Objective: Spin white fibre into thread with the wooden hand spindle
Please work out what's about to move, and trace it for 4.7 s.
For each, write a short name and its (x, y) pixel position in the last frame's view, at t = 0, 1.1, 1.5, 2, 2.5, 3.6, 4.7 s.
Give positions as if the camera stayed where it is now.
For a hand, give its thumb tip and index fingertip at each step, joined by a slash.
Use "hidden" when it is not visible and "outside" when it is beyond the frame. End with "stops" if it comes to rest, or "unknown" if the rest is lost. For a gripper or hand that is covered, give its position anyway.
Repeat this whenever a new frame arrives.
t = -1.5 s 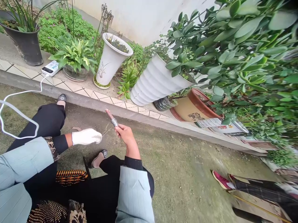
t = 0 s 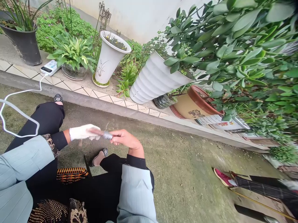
wooden stick wound with grey-white thread: (107, 135) (109, 123) (99, 142) (122, 117) (110, 122) (96, 147) (102, 138)
curved wooden hand spindle: (81, 142) (80, 149) (81, 151) (80, 145) (79, 140) (80, 141) (76, 122)
left hand: (100, 136)/(97, 139) (100, 136)/(96, 139) (95, 141)/(91, 143) (101, 137)/(97, 140) (99, 136)/(94, 139) (97, 134)/(93, 136) (95, 128)/(94, 131)
right hand: (109, 141)/(105, 139) (110, 129)/(108, 131) (103, 145)/(104, 146) (121, 121)/(120, 123) (111, 128)/(111, 129) (101, 149)/(103, 151) (106, 143)/(101, 140)

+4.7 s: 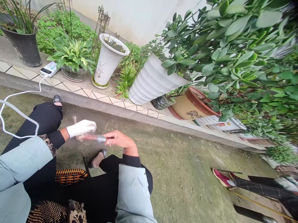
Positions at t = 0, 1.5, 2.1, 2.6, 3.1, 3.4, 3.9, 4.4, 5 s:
wooden stick wound with grey-white thread: (101, 139) (104, 128) (116, 119) (96, 144) (111, 122) (99, 137) (114, 120) (95, 146) (109, 123)
left hand: (95, 128)/(93, 131) (95, 140)/(92, 143) (97, 137)/(93, 140) (94, 134)/(91, 137) (97, 139)/(94, 142) (94, 140)/(91, 143) (98, 138)/(94, 140) (94, 138)/(90, 140) (97, 140)/(94, 143)
right hand: (105, 143)/(100, 141) (105, 133)/(106, 134) (115, 124)/(114, 127) (100, 147)/(101, 149) (112, 127)/(113, 130) (103, 141)/(103, 142) (115, 125)/(115, 128) (99, 148)/(100, 149) (110, 128)/(111, 130)

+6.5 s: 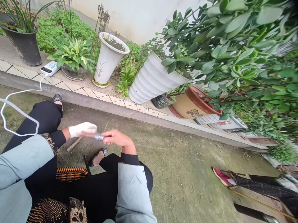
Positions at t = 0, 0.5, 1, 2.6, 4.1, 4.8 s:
wooden stick wound with grey-white thread: (99, 136) (101, 129) (96, 139) (83, 145) (100, 131) (94, 132)
curved wooden hand spindle: (75, 143) (73, 145) (66, 148) hidden hidden (70, 147)
left hand: (96, 131)/(93, 134) (95, 137)/(92, 140) (89, 141)/(86, 142) unknown
right hand: (103, 142)/(102, 142) (104, 134)/(105, 135) (96, 145)/(97, 148) (86, 149)/(87, 148) (99, 138)/(100, 137) (94, 139)/(96, 143)

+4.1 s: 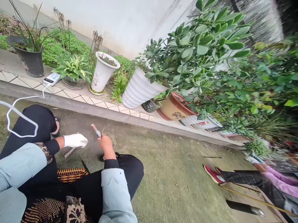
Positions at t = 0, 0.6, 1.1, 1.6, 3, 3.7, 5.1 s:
wooden stick wound with grey-white thread: (99, 134) (95, 134) (90, 152) (109, 129) (90, 155) (102, 134) (100, 136)
right hand: (98, 140)/(99, 140) (95, 140)/(97, 143) (94, 154)/(94, 155) (108, 133)/(106, 135) (94, 157)/(94, 158) (102, 140)/(102, 141) (101, 142)/(99, 143)

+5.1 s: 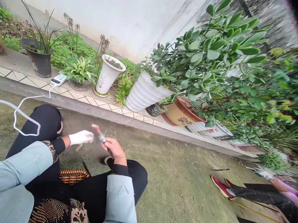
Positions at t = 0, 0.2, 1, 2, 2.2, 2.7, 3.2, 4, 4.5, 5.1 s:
wooden stick wound with grey-white thread: (102, 138) (115, 131) (99, 138) (108, 131) (106, 133) (90, 154) (104, 136) (98, 149) (93, 159) (111, 132)
curved wooden hand spindle: (80, 147) hidden hidden (74, 152) (74, 153) (78, 147) (79, 148) (80, 146) (73, 156) (74, 154)
right hand: (103, 144)/(102, 144) (113, 134)/(111, 135) (101, 143)/(101, 147) (107, 137)/(106, 139) (105, 139)/(104, 139) (96, 159)/(94, 158) (105, 142)/(104, 142) unknown

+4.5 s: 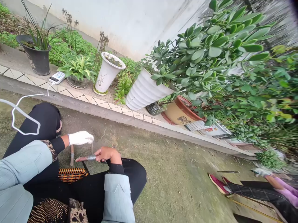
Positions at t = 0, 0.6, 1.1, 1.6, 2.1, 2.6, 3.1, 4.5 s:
wooden stick wound with grey-white thread: (92, 158) (110, 131) (93, 149) (106, 135) (94, 147) (99, 141) (103, 136) (96, 146)
curved wooden hand spindle: (72, 155) (73, 153) (74, 154) (78, 152) (82, 149) (86, 147) (85, 146) hidden
left hand: (90, 142)/(89, 144) (92, 140)/(90, 143) (92, 140)/(90, 142) (91, 141)/(89, 144) (91, 134)/(89, 137) (90, 143)/(87, 145) (93, 140)/(91, 143) (91, 145)/(88, 147)
right hand: (97, 160)/(95, 159) (109, 134)/(108, 136) (96, 154)/(92, 151) (106, 140)/(104, 139) (96, 151)/(92, 147) (101, 146)/(100, 147) (104, 141)/(101, 139) (99, 150)/(97, 149)

